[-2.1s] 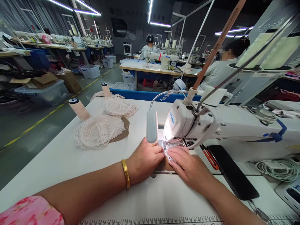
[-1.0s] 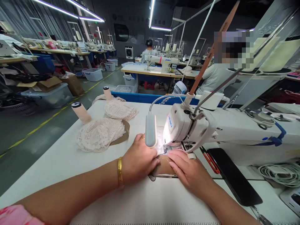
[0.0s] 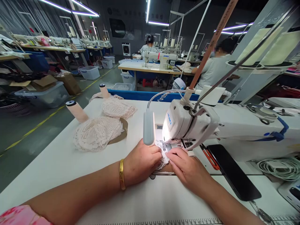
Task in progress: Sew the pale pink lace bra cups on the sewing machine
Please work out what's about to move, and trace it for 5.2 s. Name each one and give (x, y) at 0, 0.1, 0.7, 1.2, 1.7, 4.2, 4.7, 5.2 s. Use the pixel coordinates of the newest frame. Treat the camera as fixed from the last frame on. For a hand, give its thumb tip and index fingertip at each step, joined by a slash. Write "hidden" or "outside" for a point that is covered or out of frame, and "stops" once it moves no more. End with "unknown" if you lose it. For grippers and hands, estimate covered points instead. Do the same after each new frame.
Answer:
pale pink lace bra cup: (163, 155) (163, 154) (163, 149) (162, 144) (162, 143) hidden (93, 100) (96, 97)
left hand: (159, 158)/(159, 163) (158, 159)/(160, 163) (157, 164)/(163, 167) (158, 153)/(160, 157) (160, 151)/(157, 153) unknown
right hand: (176, 159)/(166, 159) (176, 159)/(166, 159) (175, 161)/(166, 160) (172, 158)/(165, 148) (171, 158)/(165, 149) (170, 162)/(164, 152) stops

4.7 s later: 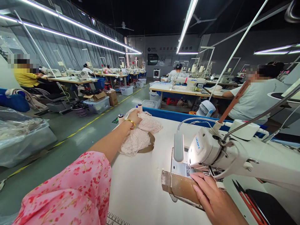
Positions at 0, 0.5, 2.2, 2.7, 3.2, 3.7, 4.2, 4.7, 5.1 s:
pale pink lace bra cup: hidden hidden (136, 141) (183, 198) (189, 198) outside (189, 212) stops
right hand: (196, 187)/(189, 174) (196, 187)/(189, 175) (200, 189)/(191, 181) (190, 206)/(175, 184) (196, 194)/(195, 194) (194, 198)/(198, 199) (196, 194)/(196, 188) (196, 190)/(196, 195) (196, 190)/(199, 197)

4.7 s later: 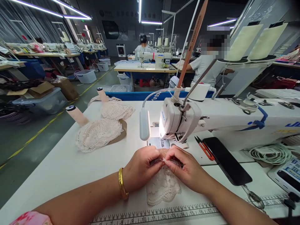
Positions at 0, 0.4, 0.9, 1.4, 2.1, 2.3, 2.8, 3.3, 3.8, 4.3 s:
pale pink lace bra cup: (163, 182) (163, 182) (162, 179) (162, 181) (162, 178) (162, 176) (162, 172) (162, 170) (163, 168) (164, 164)
left hand: (163, 160)/(161, 165) (166, 164)/(168, 159) (162, 161)/(161, 163) (162, 162)/(165, 166) (166, 158)/(157, 165) (161, 153)/(159, 154) (161, 155)/(161, 159) (159, 154)/(159, 162) (162, 156)/(163, 154) (162, 156)/(163, 151)
right hand: (167, 160)/(168, 164) (167, 161)/(169, 165) (167, 163)/(166, 160) (167, 164)/(168, 165) (167, 155)/(169, 160) (166, 152)/(167, 157) (167, 149)/(166, 151) (171, 154)/(165, 157) (171, 153)/(164, 153) (173, 150)/(166, 148)

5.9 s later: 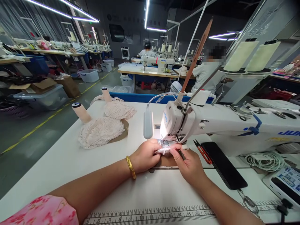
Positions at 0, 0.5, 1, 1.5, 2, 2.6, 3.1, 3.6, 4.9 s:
pale pink lace bra cup: (164, 149) (166, 152) (164, 154) (163, 151) (163, 147) (166, 148) (164, 148) (163, 145) (160, 140)
left hand: (157, 155)/(157, 158) (165, 157)/(161, 160) (166, 164)/(163, 169) (166, 163)/(167, 167) (162, 155)/(163, 159) (160, 156)/(163, 160) (161, 158)/(163, 159) (159, 157)/(163, 158) (159, 149)/(159, 152)
right hand: (173, 149)/(170, 151) (174, 149)/(171, 154) (169, 159)/(169, 165) (168, 161)/(170, 167) (170, 153)/(168, 157) (180, 152)/(172, 155) (174, 159)/(165, 161) (174, 158)/(163, 157) (173, 153)/(164, 146)

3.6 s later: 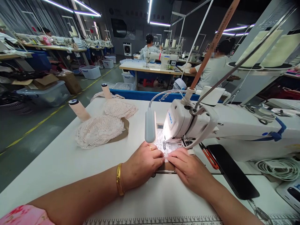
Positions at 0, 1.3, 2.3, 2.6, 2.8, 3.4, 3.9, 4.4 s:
pale pink lace bra cup: (165, 148) (163, 141) (161, 168) (168, 169) (168, 168) (167, 160) (167, 154) (165, 148)
left hand: (161, 160)/(165, 162) (161, 151)/(161, 154) (159, 150)/(154, 156) (162, 159)/(164, 160) (164, 163)/(166, 162) (161, 156)/(164, 158) (162, 168)/(164, 173) (158, 160)/(162, 164)
right hand: (177, 162)/(166, 160) (176, 156)/(166, 148) (174, 163)/(164, 163) (177, 162)/(165, 164) (176, 163)/(166, 166) (180, 159)/(167, 158) (176, 168)/(166, 169) (176, 161)/(166, 161)

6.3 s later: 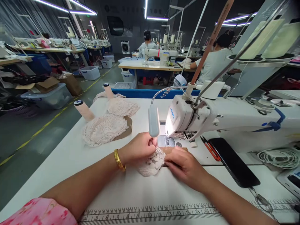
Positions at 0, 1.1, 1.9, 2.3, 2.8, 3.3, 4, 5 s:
pale pink lace bra cup: (152, 162) (162, 164) (166, 157) (166, 158) (166, 154) (167, 153) (166, 151) (166, 149)
left hand: (153, 148)/(154, 147) (168, 156)/(175, 155) (163, 152)/(164, 157) (167, 153)/(163, 158) (167, 151)/(165, 154) (168, 150)/(165, 155) (166, 150)/(163, 156) (165, 151)/(163, 155)
right hand: (168, 161)/(165, 165) (171, 153)/(173, 158) (170, 147)/(172, 151) (172, 150)/(167, 154) (175, 149)/(168, 148) (175, 148)/(169, 147) (175, 149)/(168, 145) (177, 150)/(169, 146)

